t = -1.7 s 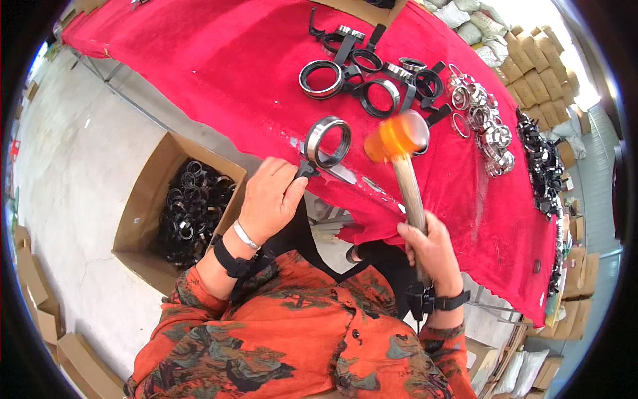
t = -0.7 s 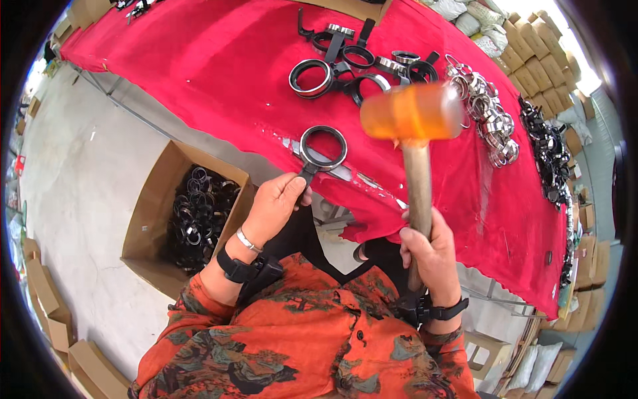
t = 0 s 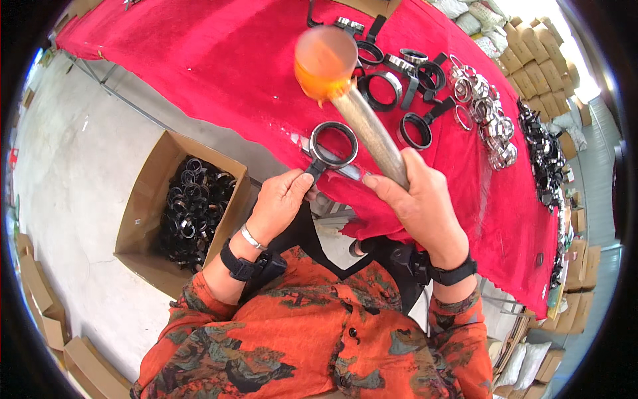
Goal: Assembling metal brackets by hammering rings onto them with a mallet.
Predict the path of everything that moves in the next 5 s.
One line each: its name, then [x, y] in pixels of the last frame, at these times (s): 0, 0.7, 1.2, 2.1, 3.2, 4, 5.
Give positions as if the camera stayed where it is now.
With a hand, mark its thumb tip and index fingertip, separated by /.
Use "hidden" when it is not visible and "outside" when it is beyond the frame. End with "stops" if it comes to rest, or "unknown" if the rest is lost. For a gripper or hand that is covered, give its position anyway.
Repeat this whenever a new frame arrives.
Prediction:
orange-headed mallet with wooden handle: [344, 95] [404, 186] [397, 195] [398, 192] [419, 157] [413, 73] [403, 143]
black bracket with metal ring: [323, 75] [323, 75] [333, 70] [350, 132] [330, 139] [327, 146] [325, 148]
left hand: [308, 178]/[310, 192] [177, 184]/[168, 176] [341, 57]/[339, 53] [323, 171]/[321, 147] [311, 169]/[304, 181] [310, 176]/[296, 188] [302, 177]/[298, 190]
right hand: [370, 184]/[401, 176] [397, 249]/[402, 250] [388, 257]/[389, 250] [383, 259]/[387, 251] [392, 246]/[411, 235] [386, 178]/[405, 178] [398, 212]/[402, 221]

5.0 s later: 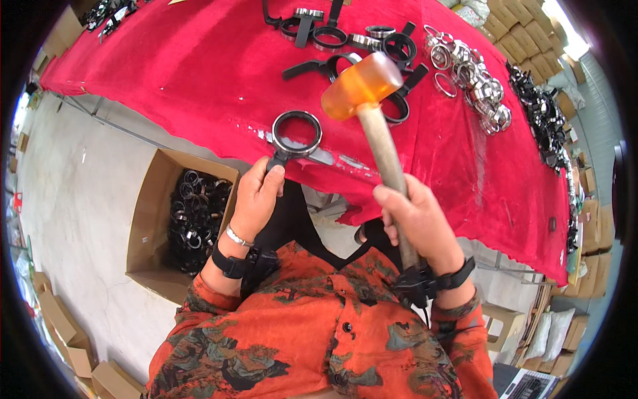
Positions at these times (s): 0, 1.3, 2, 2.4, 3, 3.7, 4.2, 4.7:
orange-headed mallet with wooden handle: [371, 115] [342, 109] [326, 88] [356, 96] [384, 114] [375, 118] [300, 130] [366, 99]
black bracket with metal ring: [295, 135] [300, 128] [308, 132] [307, 133] [307, 131] [296, 126] [305, 138] [309, 131]
left hand: [278, 167]/[278, 181] [290, 159]/[287, 171] [293, 165]/[283, 176] [289, 167]/[286, 179] [286, 163]/[285, 178] [280, 160]/[282, 169] [298, 165]/[292, 171] [295, 161]/[290, 172]
right hand: [376, 187]/[385, 196] [353, 211]/[381, 188] [353, 158]/[379, 157] [376, 171]/[398, 171] [374, 199]/[387, 199] [356, 217]/[379, 193] [338, 192]/[365, 173] [380, 167]/[395, 169]

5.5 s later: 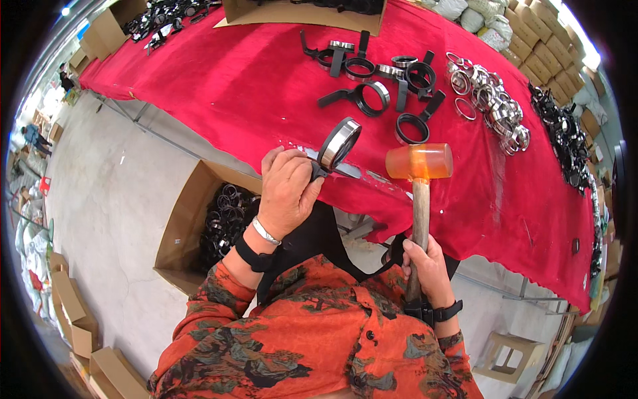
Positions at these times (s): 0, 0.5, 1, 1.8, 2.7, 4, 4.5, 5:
orange-headed mallet with wooden handle: [421, 185] [414, 190] [408, 116] [358, 84] [361, 194] [395, 181] [449, 144] [350, 170]
black bracket with metal ring: [338, 146] [340, 159] [327, 151] [331, 152] [326, 146] hidden hidden hidden
black bracket with metal ring: [370, 98] [370, 98] [370, 98] [370, 98] [370, 98] [338, 140] [333, 148] [318, 166]
left hand: [321, 179]/[311, 172] [323, 190]/[317, 178] [312, 178]/[319, 192] [319, 178]/[323, 194] [309, 171]/[313, 188] [309, 167]/[302, 148] [319, 175]/[321, 182] [327, 176]/[323, 189]
right hand: [408, 241]/[410, 244] [401, 248]/[403, 247] [403, 207]/[408, 197] [367, 170]/[391, 170] [378, 259]/[397, 249] [399, 248]/[404, 246] [420, 233]/[428, 229] [374, 233]/[397, 224]

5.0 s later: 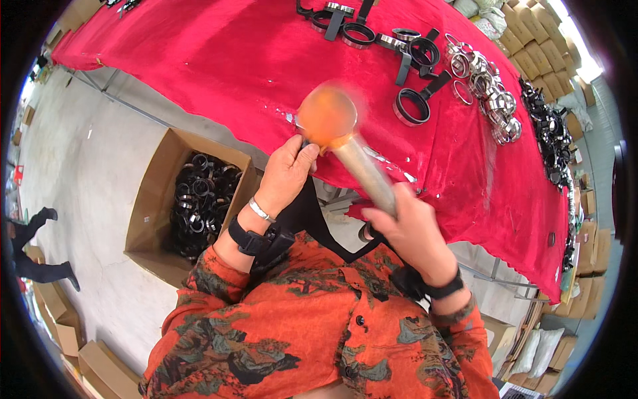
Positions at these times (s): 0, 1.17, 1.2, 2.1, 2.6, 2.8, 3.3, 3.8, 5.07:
orange-headed mallet with wooden handle: [344, 142] [393, 98] [386, 107] [367, 151] [330, 86] [341, 83] [345, 80] [330, 73] [411, 94]
black bracket with metal ring: [307, 135] [330, 120] [328, 119] [323, 110] [320, 117] [323, 114] [323, 114] [321, 114] [325, 118]
right hand: [369, 212]/[393, 203] [393, 164]/[399, 171] [380, 177]/[387, 183] [376, 223]/[397, 213] [354, 174]/[384, 164] [355, 151]/[378, 147] [367, 133]/[390, 136] [359, 142]/[380, 145] [395, 173]/[402, 181]

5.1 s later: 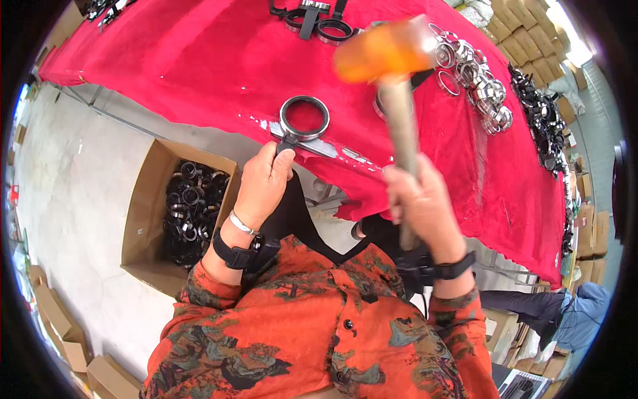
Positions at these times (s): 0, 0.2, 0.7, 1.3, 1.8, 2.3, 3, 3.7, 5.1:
orange-headed mallet with wooden handle: [394, 88] [405, 105] [394, 160] [389, 164] [351, 85] [336, 69] [310, 88] [365, 166] [424, 175]
black bracket with metal ring: [303, 120] [300, 115] [302, 128] [308, 135] [308, 117] [310, 119] [310, 118] [308, 112] hidden
black bracket with metal ring: [383, 102] [383, 102] [383, 102] [383, 102] [383, 102] [383, 102] [383, 102] [383, 102] [387, 116]
left hand: [289, 149]/[283, 165] [286, 145]/[281, 161] [285, 162]/[272, 157] [290, 168]/[281, 160] [293, 148]/[293, 165] [296, 151]/[293, 165] [297, 147]/[290, 159] [293, 144]/[292, 157] [334, 138]/[336, 118]
right hand: [379, 173]/[388, 180] [399, 184]/[400, 193] [389, 227]/[392, 226] [382, 228]/[383, 219] [355, 167]/[377, 160] [358, 145]/[384, 138] [350, 153]/[374, 141] [369, 222]/[387, 211] [412, 237]/[407, 234]

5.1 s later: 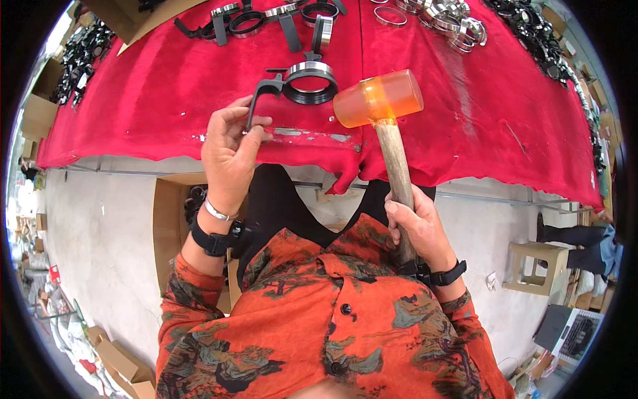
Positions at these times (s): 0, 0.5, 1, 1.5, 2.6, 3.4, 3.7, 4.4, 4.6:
orange-headed mallet with wooden handle: [386, 128] [388, 147] [384, 167] [442, 125] [318, 78] [374, 83] [403, 115] [373, 172] [361, 116]
black bracket with metal ring: [307, 83] [356, 88] [312, 115] [321, 119] [324, 125] [320, 128] [324, 125] [323, 118] [319, 125]
left hand: [260, 129]/[253, 110] [294, 97]/[307, 91] [291, 162]/[300, 155] [300, 148]/[304, 168] [301, 155]/[303, 174] [294, 156]/[297, 174] [300, 155]/[304, 174] [305, 155]/[311, 174] [300, 154]/[309, 169]
right hand: [389, 203]/[390, 200] [379, 227]/[385, 217] [377, 249]/[390, 243] [401, 243]/[414, 229] [350, 189]/[386, 181] [391, 168]/[403, 182] [399, 193]/[403, 196] [385, 225]/[405, 214] [367, 218]/[396, 200]

